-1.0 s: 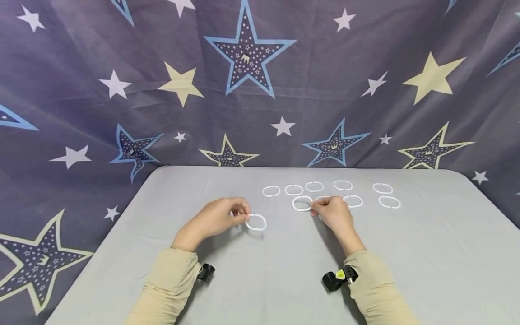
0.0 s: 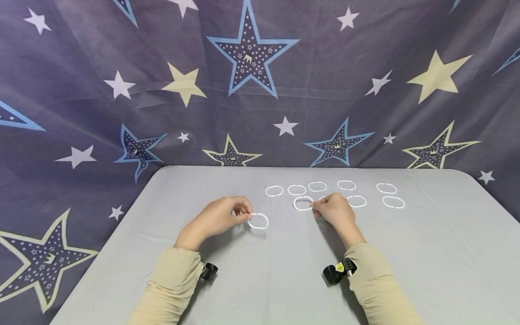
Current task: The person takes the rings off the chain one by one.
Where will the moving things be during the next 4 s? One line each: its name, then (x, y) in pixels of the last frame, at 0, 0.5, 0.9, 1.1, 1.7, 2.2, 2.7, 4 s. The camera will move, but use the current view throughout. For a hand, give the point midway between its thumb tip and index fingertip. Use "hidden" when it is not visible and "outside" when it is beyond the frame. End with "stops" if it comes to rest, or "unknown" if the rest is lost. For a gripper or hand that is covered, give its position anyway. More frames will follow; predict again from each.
white plastic chain ring: (258, 221) (258, 220) (262, 214) (263, 211) (266, 209) (271, 206) (276, 204) hidden
left hand: (247, 216) (246, 215) (250, 210) (251, 207) (255, 203) (260, 200) (265, 198) unknown

